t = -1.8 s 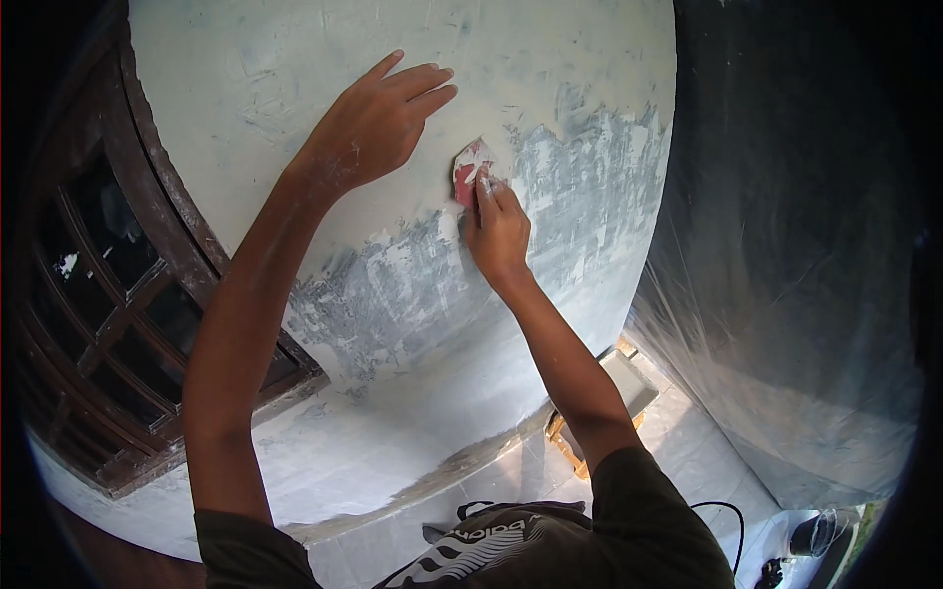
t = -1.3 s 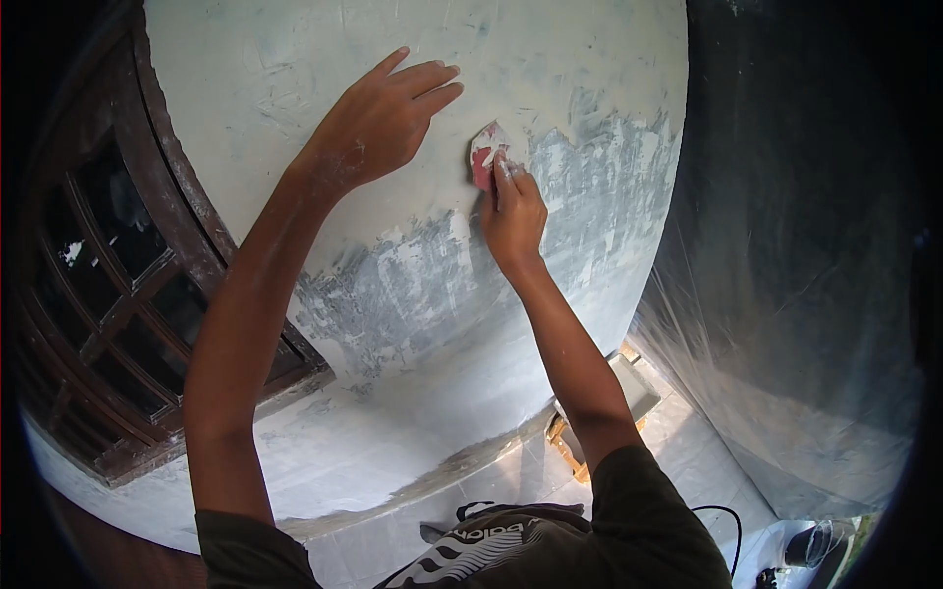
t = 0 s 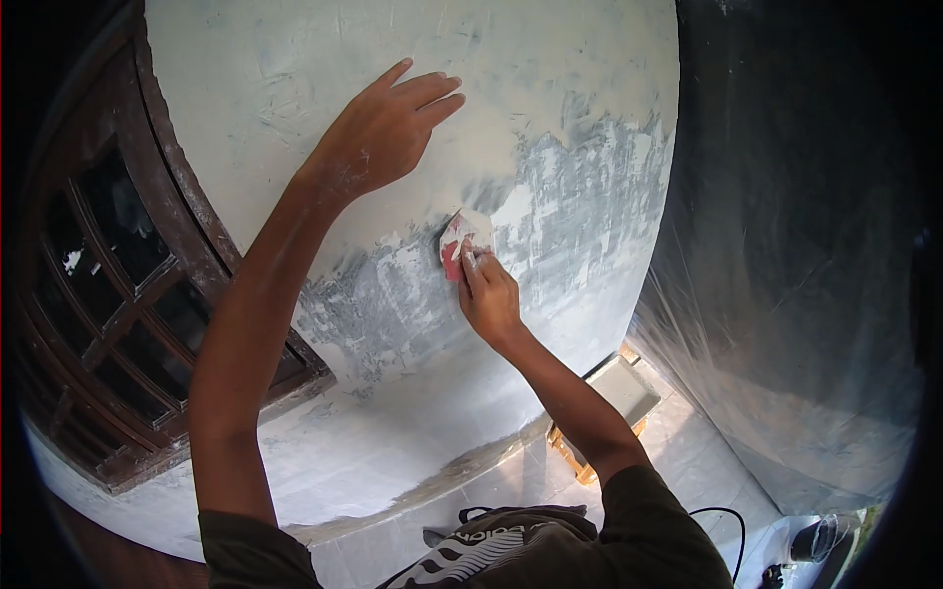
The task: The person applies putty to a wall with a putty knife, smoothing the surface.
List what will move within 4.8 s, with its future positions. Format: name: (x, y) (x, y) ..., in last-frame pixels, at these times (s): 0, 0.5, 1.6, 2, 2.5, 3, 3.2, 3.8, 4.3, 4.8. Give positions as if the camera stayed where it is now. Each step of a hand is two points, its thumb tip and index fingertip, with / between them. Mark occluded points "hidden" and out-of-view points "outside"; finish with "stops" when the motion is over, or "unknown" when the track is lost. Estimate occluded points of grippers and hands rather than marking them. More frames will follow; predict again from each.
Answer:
red plastic putty scraper: (464, 241) (476, 232) (468, 236) (500, 188) (501, 185) (507, 177) (473, 213) (452, 254) (477, 227) (532, 307)
left hand: (419, 115)/(451, 97) (418, 120)/(450, 99) (446, 126)/(473, 107) (414, 127)/(446, 108) (416, 127)/(448, 108) (422, 126)/(453, 106) (431, 126)/(464, 106) (418, 127)/(453, 108) (435, 149)/(463, 127) (438, 227)/(464, 207)
right hand: (466, 281)/(462, 248) (473, 270)/(475, 239) (460, 275)/(465, 243) (497, 223)/(504, 194) (500, 219)/(509, 188) (496, 217)/(505, 185) (468, 249)/(474, 219) (452, 290)/(453, 258) (479, 264)/(475, 234) (532, 326)/(526, 314)

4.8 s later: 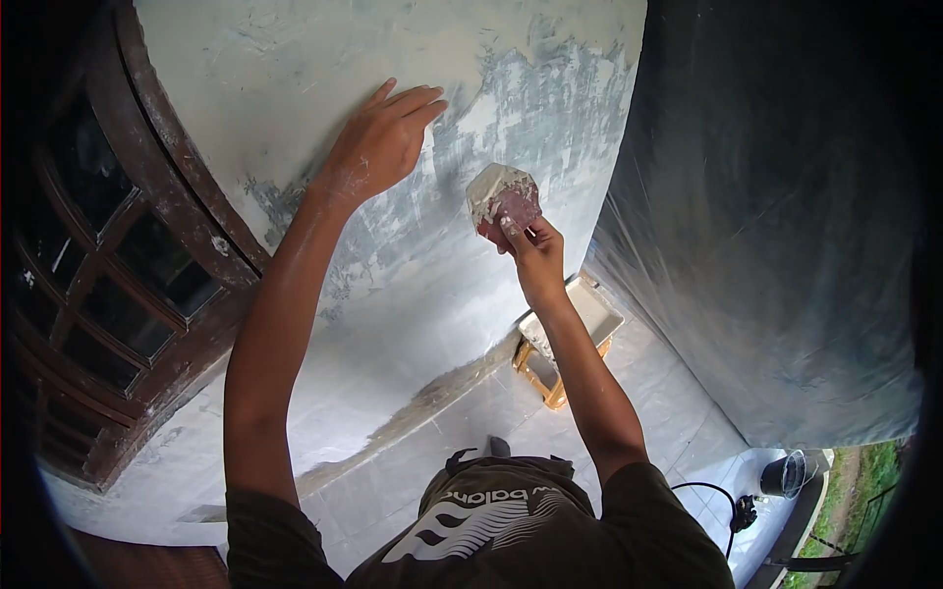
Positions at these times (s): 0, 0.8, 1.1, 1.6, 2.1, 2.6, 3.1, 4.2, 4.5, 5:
red plastic putty scraper: (502, 202) (589, 278) (594, 305) (557, 346) (540, 360) (561, 363) (552, 394) (531, 393) (564, 366) (555, 353)
left hand: (411, 123)/(438, 104) (536, 246)/(547, 235) (553, 287)/(561, 274) (531, 340)/(537, 328) (517, 354)/(522, 344) (519, 355)/(524, 346) (522, 361)/(527, 352) (515, 363)/(521, 354) stops
right hand: (503, 220)/(497, 209) (592, 291)/(588, 282) (594, 315)/(591, 310) (560, 357)/(557, 352) (539, 369)/(539, 368) (555, 369)/(556, 367) (548, 401)/(547, 403) (531, 396)/(528, 397) (572, 374)/(570, 370) (565, 357)/(563, 355)

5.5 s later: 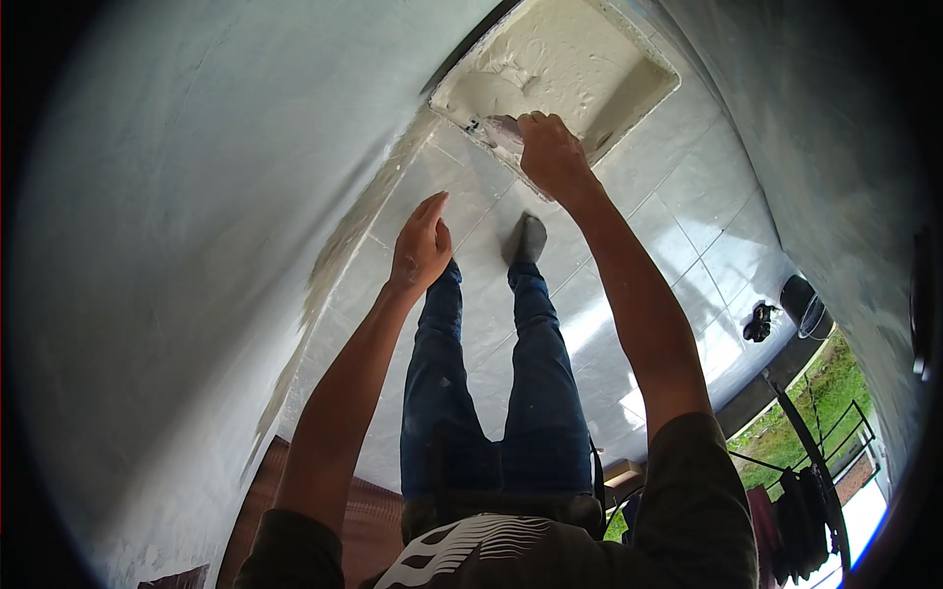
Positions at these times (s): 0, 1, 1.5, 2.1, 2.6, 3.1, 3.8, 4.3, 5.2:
red plastic putty scraper: (504, 133) (506, 145) (493, 107) (473, 104) (479, 95) (490, 90) (599, 56) hidden hidden
left hand: (438, 221)/(444, 192) (432, 223)/(438, 196) (429, 190)/(434, 160) (420, 193)/(426, 164) (417, 202)/(423, 173) (420, 208)/(426, 179) (442, 208)/(450, 166) (374, 311)/(357, 92) unknown
right hand: (531, 146)/(524, 138) (532, 148)/(527, 139) (498, 121)/(502, 124) (469, 117)/(465, 113) (477, 105)/(477, 108) (485, 95)/(484, 94) (601, 90)/(596, 62) unknown

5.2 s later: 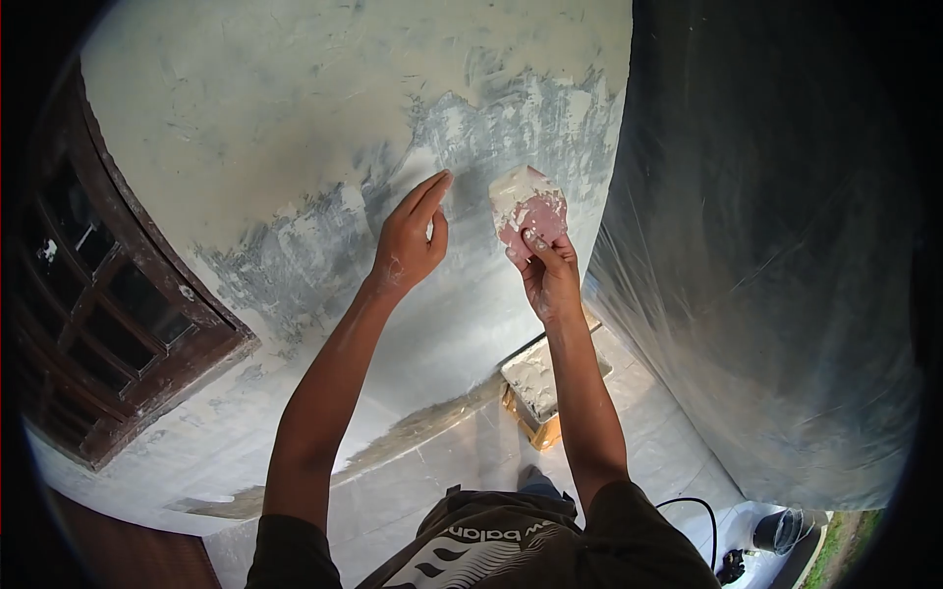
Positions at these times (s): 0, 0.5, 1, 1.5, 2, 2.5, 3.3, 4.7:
red plastic putty scraper: (528, 211) (437, 113) (419, 114) (430, 160) (438, 123) (439, 139) (430, 108) (415, 121)
left hand: (436, 210)/(448, 177) (347, 110)/(360, 72) (333, 112)/(347, 73) (346, 108)/(362, 71) (352, 106)/(371, 68) (350, 101)/(370, 64) (338, 73)/(363, 39) (332, 81)/(357, 49)
right hand: (528, 234)/(529, 214) (452, 148)/(444, 119) (435, 143)/(416, 119) (445, 185)/(424, 165) (454, 151)/(436, 129) (454, 171)/(437, 147) (439, 146)/(425, 114) (418, 163)/(407, 131)

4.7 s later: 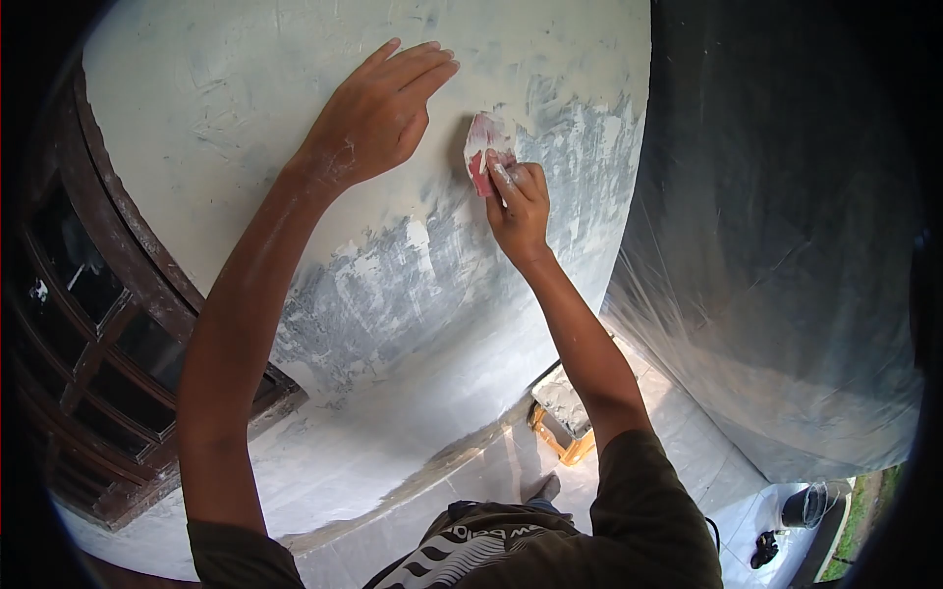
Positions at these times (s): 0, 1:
red plastic putty scraper: (488, 150) (473, 230)
right hand: (488, 194)/(484, 160) (473, 266)/(470, 230)

